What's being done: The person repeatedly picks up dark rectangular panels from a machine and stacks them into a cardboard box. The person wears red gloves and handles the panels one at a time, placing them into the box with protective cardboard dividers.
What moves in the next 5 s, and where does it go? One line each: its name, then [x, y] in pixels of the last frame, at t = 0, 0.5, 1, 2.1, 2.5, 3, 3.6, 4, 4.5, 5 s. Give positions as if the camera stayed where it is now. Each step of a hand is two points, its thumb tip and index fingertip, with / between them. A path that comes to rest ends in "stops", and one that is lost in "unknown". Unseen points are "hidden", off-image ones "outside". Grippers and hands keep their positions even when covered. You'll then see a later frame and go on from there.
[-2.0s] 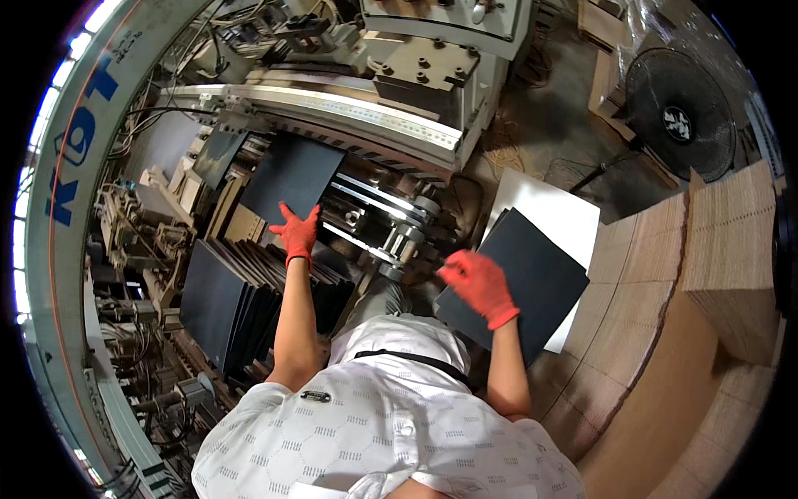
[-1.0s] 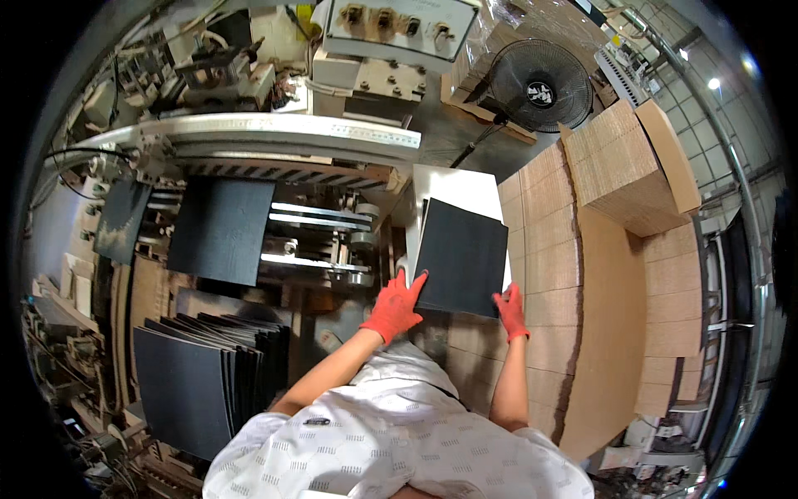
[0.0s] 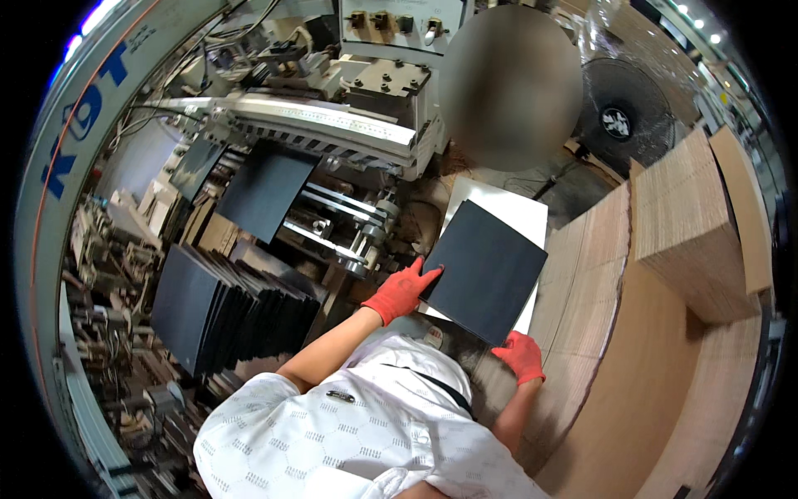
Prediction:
dark rectangular panel: [485, 271] [475, 281] [443, 282] [443, 282] [443, 282] hidden hidden hidden hidden hidden
dark rectangular panel: [268, 190] [268, 190] hidden [278, 179] [299, 213] [450, 267] [494, 272] [509, 267] [467, 270] [467, 270]
dark rectangular panel: [183, 306] [183, 306] hidden [200, 313] [219, 319] [260, 236] [273, 189] stops
left hand: [416, 295]/[441, 267] [422, 299]/[435, 269] [226, 329]/[210, 350] [243, 342]/[246, 341] [238, 355]/[229, 354] [256, 272]/[249, 266] [266, 212]/[263, 218] [272, 209]/[269, 216] [269, 213]/[269, 224] [268, 219]/[264, 223]
right hand: [494, 353]/[507, 346] [510, 343]/[521, 335] [423, 286]/[429, 283] [301, 219]/[295, 204] [344, 255]/[336, 226] [481, 341]/[485, 317] [505, 316]/[514, 322] [510, 312]/[529, 323] [318, 225]/[326, 216] [298, 213]/[314, 225]

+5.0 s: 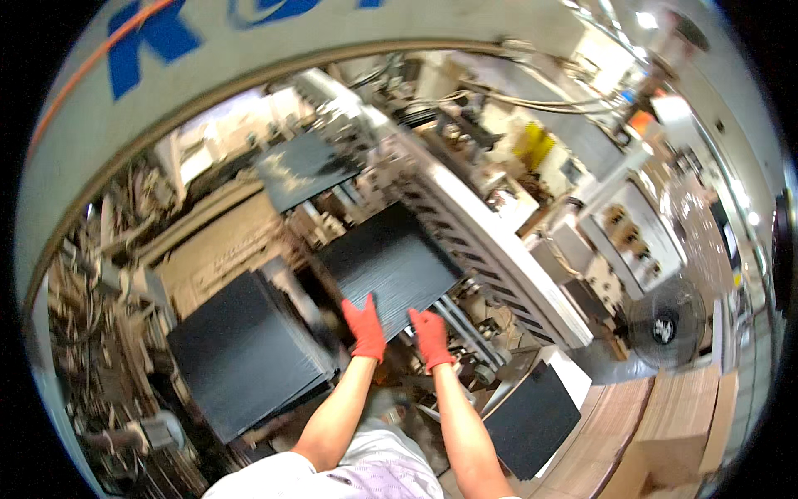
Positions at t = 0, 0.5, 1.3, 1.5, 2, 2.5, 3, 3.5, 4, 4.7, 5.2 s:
dark rectangular panel: [389, 268] [383, 261] [380, 257] [378, 256] [377, 256] [386, 265] [386, 271] [390, 268] [392, 270] [463, 394] [518, 434]
left hand: [369, 294]/[357, 291] [331, 281]/[351, 273] [321, 270]/[338, 266] [316, 271]/[332, 267] [313, 273]/[328, 268] [331, 273]/[350, 269] [384, 313]/[388, 324] [385, 322]/[390, 330] [368, 369]/[377, 373] [385, 385]/[392, 372] [460, 455]/[481, 420]
right hand: [410, 311]/[417, 328] [392, 299]/[394, 309] [380, 283]/[381, 291] [377, 283]/[378, 291] [378, 287]/[379, 293] [401, 296]/[402, 307] [407, 301]/[412, 316] [415, 313]/[421, 321] [394, 325]/[388, 326] [454, 460]/[453, 455] [507, 484]/[510, 484]

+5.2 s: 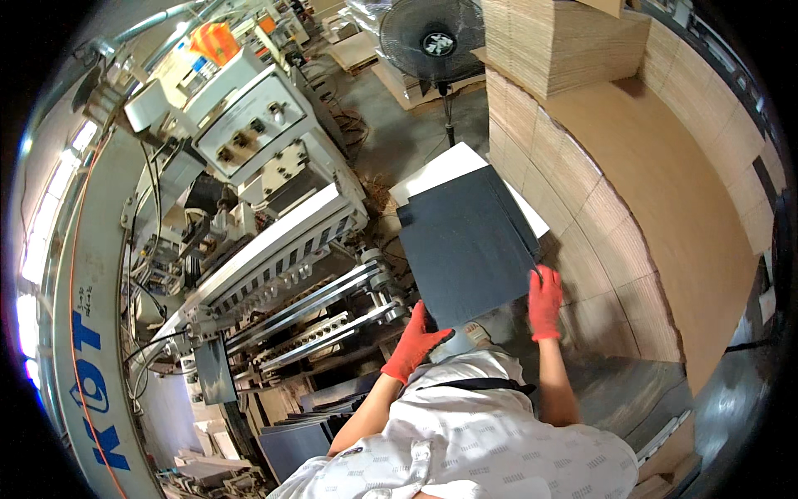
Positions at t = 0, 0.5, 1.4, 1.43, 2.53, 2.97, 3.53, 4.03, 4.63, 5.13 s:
dark rectangular panel: [466, 256] [471, 224] stops
dark rectangular panel: [295, 450] [295, 450] [295, 450] [295, 450] [319, 443] [309, 366] [283, 340] [280, 336] [281, 338] [278, 347]
left hand: [452, 332]/[430, 295] [464, 285]/[438, 258] [422, 310]/[403, 292] [412, 318]/[393, 301] [369, 470]/[366, 471] [346, 401]/[345, 394] [320, 349]/[324, 354] [315, 346]/[324, 356] [310, 358]/[318, 364] [313, 364]/[318, 354]
right hand: [534, 275]/[538, 270] [526, 234]/[534, 227] [453, 243]/[451, 235] [439, 251]/[436, 244] [321, 373]/[324, 373] [341, 289]/[346, 294] [319, 326]/[334, 319] [313, 321]/[329, 318] [309, 334]/[322, 330] [305, 344]/[312, 344]

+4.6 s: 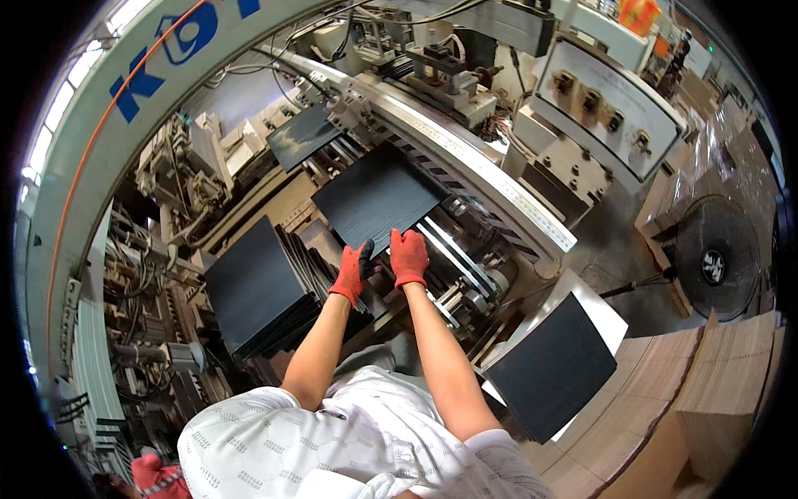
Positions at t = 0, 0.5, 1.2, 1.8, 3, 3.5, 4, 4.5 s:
dark rectangular panel: [378, 200] [369, 199] [419, 209] hidden [422, 270] [515, 371] [561, 379] [539, 378]
left hand: [369, 238]/[365, 246] [363, 240]/[375, 241] [432, 280]/[440, 269] [438, 276]/[451, 263] [369, 302]/[372, 288] [444, 353]/[464, 312] [487, 371]/[508, 334] [458, 333]/[462, 306]
right hand: [394, 230]/[404, 240] [383, 228]/[385, 234] [391, 231]/[399, 234] [409, 256]/[419, 253] [436, 305]/[440, 305] [512, 415]/[514, 415] [555, 415]/[573, 421] [468, 334]/[482, 319]

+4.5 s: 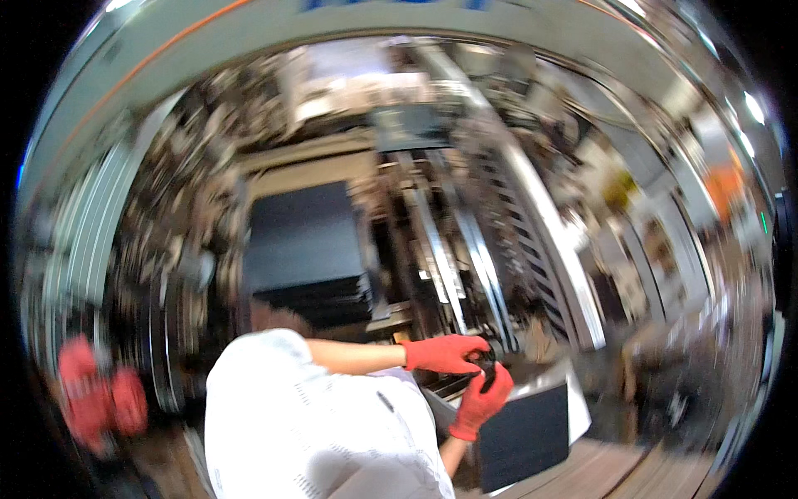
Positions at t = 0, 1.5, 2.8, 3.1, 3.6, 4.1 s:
dark rectangular panel: [303, 237] [320, 248] [444, 235] [444, 232] [449, 223] [448, 220]
left hand: [477, 372]/[487, 349] [279, 281]/[275, 286] [431, 270]/[413, 257] [445, 283]/[425, 244] [454, 270]/[432, 234] [440, 272]/[432, 241]
right hand: [480, 375]/[497, 367] [443, 318]/[450, 303] [446, 315]/[467, 284] [448, 315]/[459, 289] [447, 314]/[455, 293] [442, 309]/[452, 290]

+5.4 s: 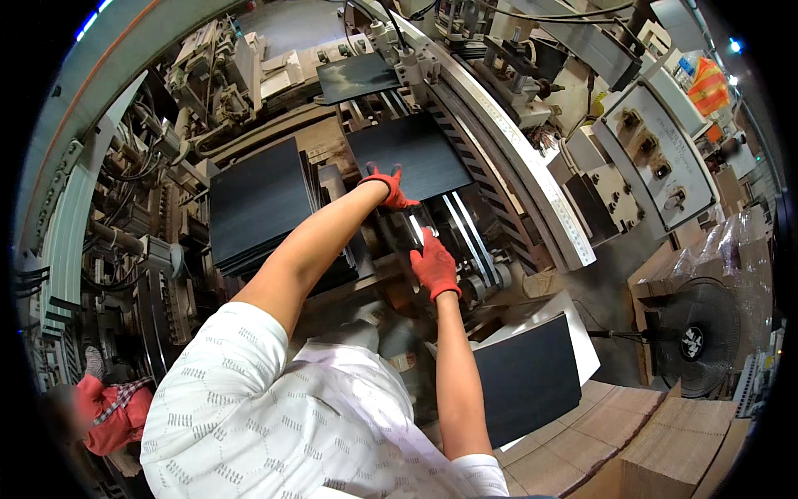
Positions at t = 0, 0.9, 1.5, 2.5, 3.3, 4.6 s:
dark rectangular panel: [408, 158] [411, 171] [409, 164] [446, 285] [528, 375] [533, 376]
left hand: [369, 196]/[385, 194] [415, 217]/[407, 182] [391, 200]/[394, 199] [366, 256]/[378, 253] [456, 357]/[479, 335] [232, 255]/[217, 265]
right hand: [414, 250]/[425, 229] [425, 254]/[431, 246] [420, 252]/[436, 248] [433, 350]/[439, 344] [506, 425]/[525, 436] [473, 323]/[489, 310]

